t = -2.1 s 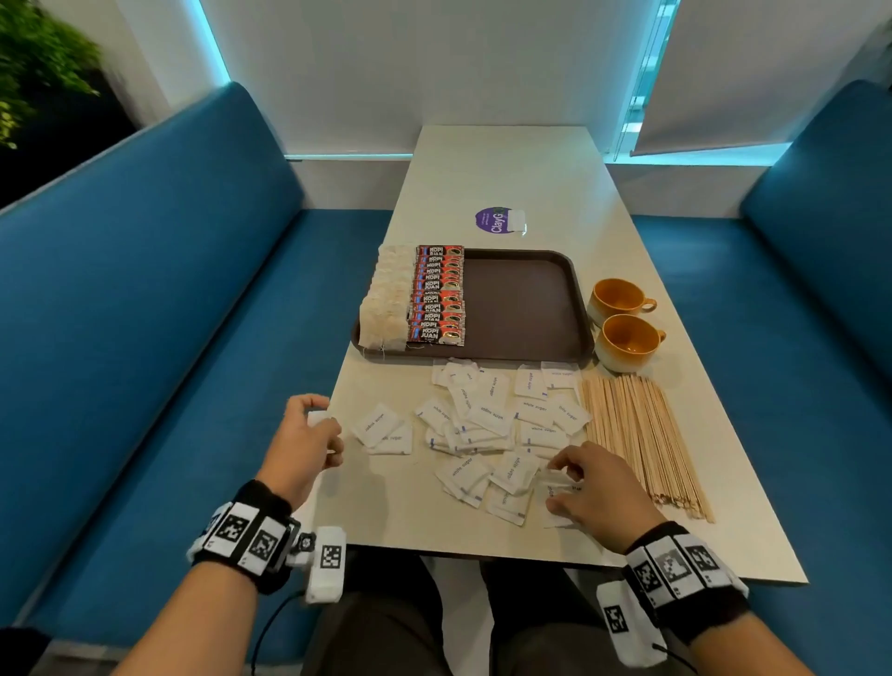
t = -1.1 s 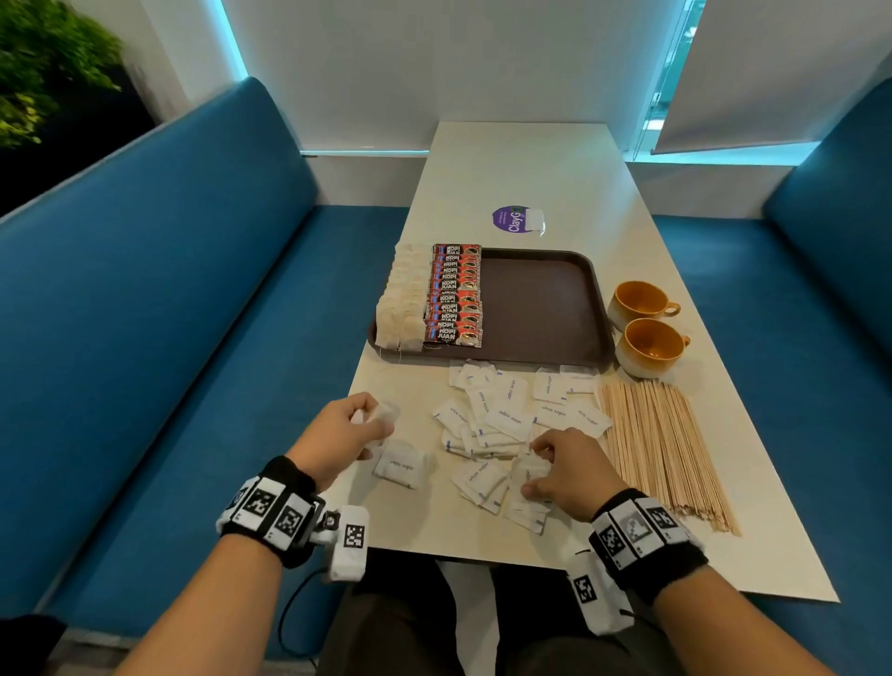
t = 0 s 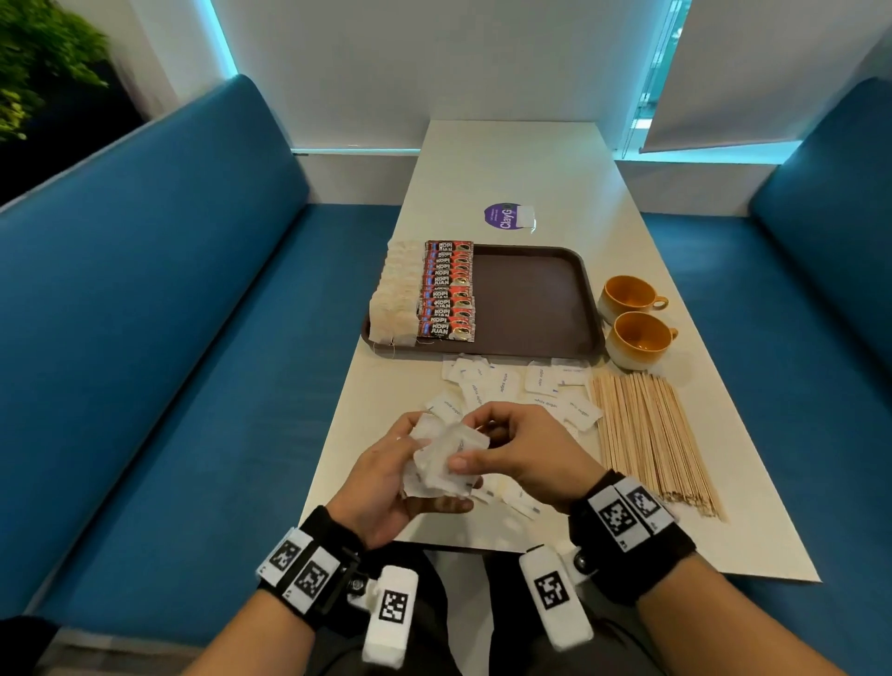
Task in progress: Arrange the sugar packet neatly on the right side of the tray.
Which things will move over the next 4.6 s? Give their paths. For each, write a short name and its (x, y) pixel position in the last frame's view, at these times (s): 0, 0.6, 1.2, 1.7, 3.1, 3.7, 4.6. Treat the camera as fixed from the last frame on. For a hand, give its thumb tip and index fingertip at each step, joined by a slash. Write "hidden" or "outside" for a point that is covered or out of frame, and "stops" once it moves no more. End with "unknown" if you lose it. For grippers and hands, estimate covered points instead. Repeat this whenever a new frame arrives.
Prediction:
bunch of white sugar packets: (439, 463) (429, 441) (460, 463) (459, 471) (449, 491) (463, 423) (473, 411)
left hand: (435, 433)/(452, 428) (435, 471)/(441, 454) (480, 487)/(459, 451) (464, 494)/(462, 458) (459, 435)/(490, 451) (474, 430)/(476, 415) (486, 437)/(477, 420)
right hand: (453, 471)/(462, 439) (518, 456)/(533, 446) (527, 507)/(533, 478) (524, 503)/(531, 488) (455, 488)/(457, 474) (555, 412)/(563, 410) (546, 437)/(554, 412)

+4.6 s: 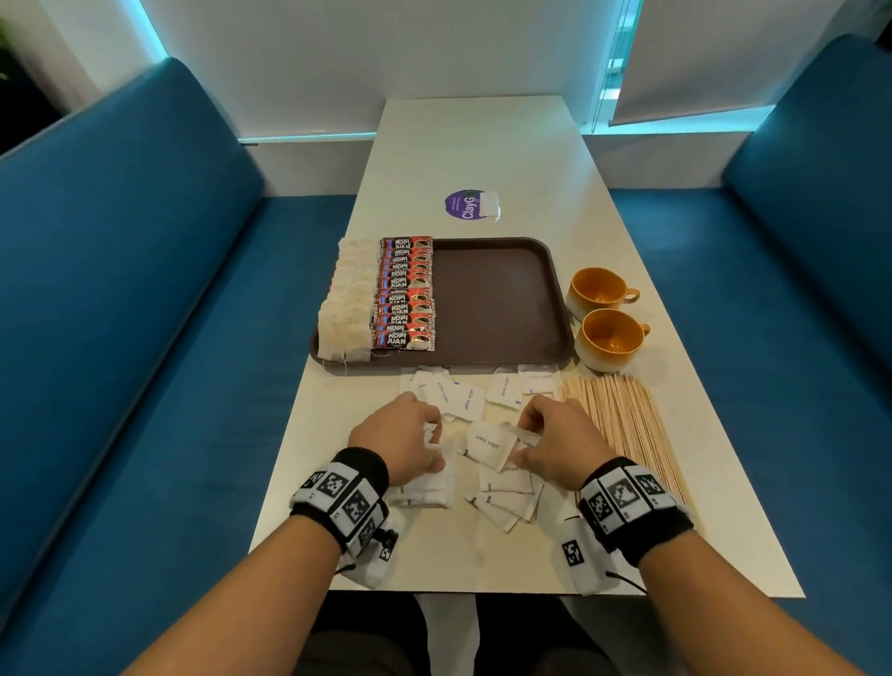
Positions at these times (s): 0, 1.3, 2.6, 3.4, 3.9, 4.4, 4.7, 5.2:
bunch of white sugar packets: (431, 435) (398, 420) (362, 492) (322, 518) (314, 521) (330, 503) (314, 499) (308, 496)
left hand: (446, 462)/(435, 445) (415, 435)/(403, 419) (371, 455)/(369, 451) (345, 501)/(331, 481) (330, 507)/(320, 493) (346, 504)/(340, 472) (276, 459)/(338, 446) (311, 482)/(319, 458)
right hand: (512, 457)/(519, 429) (502, 447)/(506, 438) (446, 460)/(451, 438) (402, 435)/(411, 435) (396, 505)/(392, 464) (393, 426)/(399, 430) (330, 488)/(334, 476) (397, 415)/(380, 415)

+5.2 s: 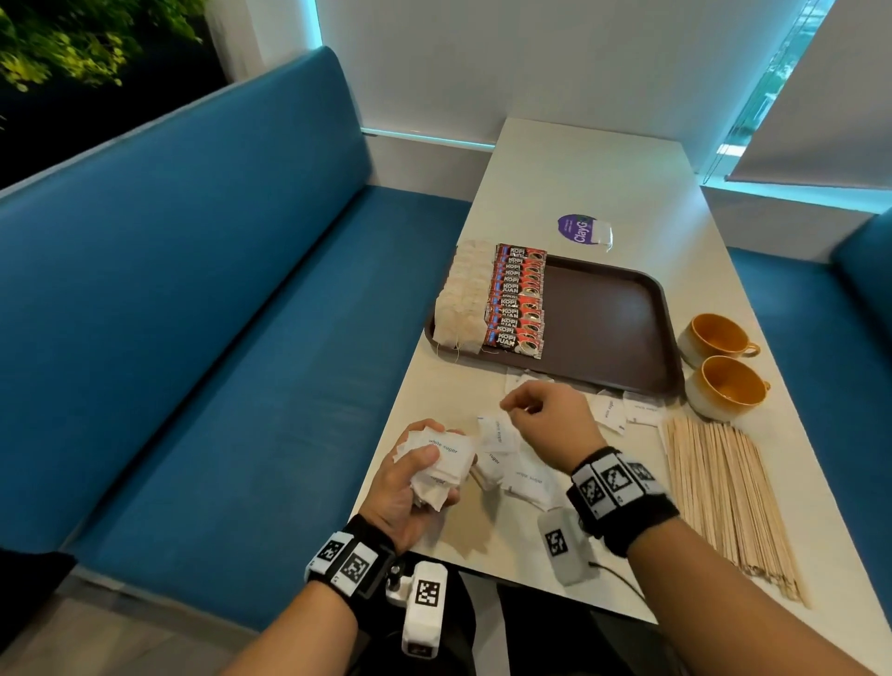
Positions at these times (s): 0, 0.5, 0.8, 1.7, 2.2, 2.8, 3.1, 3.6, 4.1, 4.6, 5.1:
bunch of white sugar packets: (436, 463) (442, 465) (455, 480) (542, 494) (446, 451) hidden hidden hidden hidden (455, 464) (448, 471)
white sugar packet: hidden (496, 430) (517, 424) (592, 433) (607, 347) (581, 298) (572, 282) (561, 262) stops
left hand: (448, 450)/(444, 431) (451, 455)/(450, 435) (470, 473)/(467, 449) (558, 495)/(566, 437) (456, 446)/(458, 418) unknown
right hand: (517, 410)/(502, 405) (500, 446)/(489, 419) (526, 442)/(518, 400) (604, 455)/(606, 420) (616, 348)/(613, 339) unknown

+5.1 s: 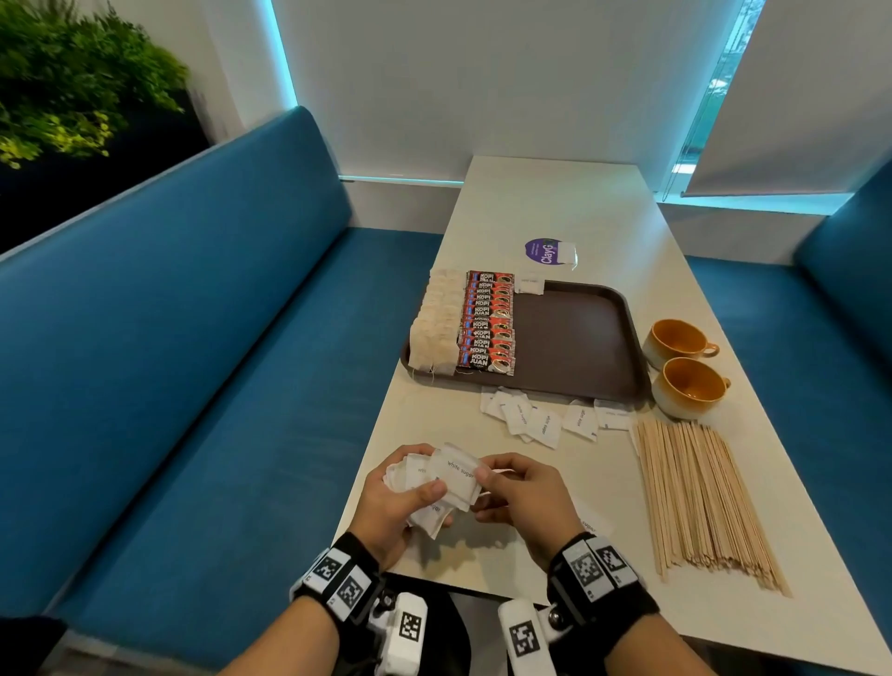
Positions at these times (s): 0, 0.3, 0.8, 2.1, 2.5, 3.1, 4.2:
bunch of white sugar packets: (422, 488) (424, 488) (432, 489) (430, 470) hidden hidden (421, 489)
white sugar packet: (457, 471) (475, 465) (463, 474) (547, 283) (539, 287) (528, 292) (528, 292)
white sugar packet: hidden hidden hidden (442, 463) hidden hidden (467, 460)
right hand: (480, 472)/(477, 472) (497, 466)/(493, 465) (479, 472)/(478, 464) (552, 290)/(559, 284) unknown

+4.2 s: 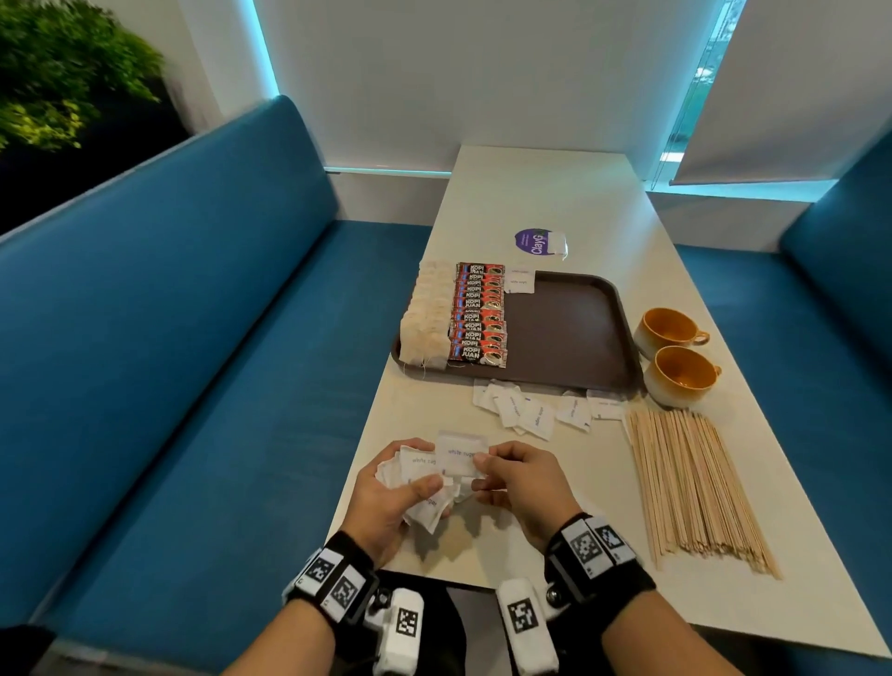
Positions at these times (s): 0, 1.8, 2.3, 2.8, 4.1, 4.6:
white sugar packet: (461, 454) (536, 276) (527, 283) (520, 288) stops
white sugar packet: hidden (430, 468) hidden hidden (455, 465) (474, 459)
right hand: (477, 461)/(482, 465) (543, 285)/(551, 268) unknown

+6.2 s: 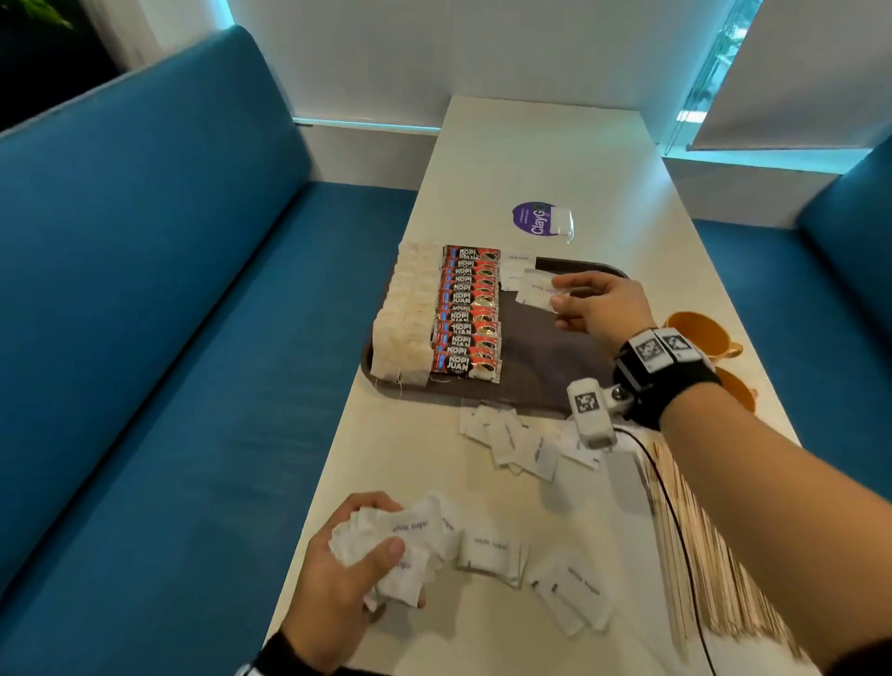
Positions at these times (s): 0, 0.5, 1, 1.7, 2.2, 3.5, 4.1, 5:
bunch of white sugar packets: (390, 551) (386, 538) (381, 526) (379, 543) (376, 553) (391, 549) (393, 537) (394, 537)
white sugar packet: (539, 290) (517, 286) stops
white sugar packet: (411, 525) (408, 521) (405, 516) (416, 524) (444, 533) (486, 454) (527, 291) (516, 297)
right hand: (552, 304)/(553, 288) (526, 290)/(527, 280) (532, 280)/(535, 279) (422, 553)/(436, 522) (455, 551)/(469, 522) (500, 482)/(497, 457) (541, 296)/(540, 284) (532, 277)/(546, 279)

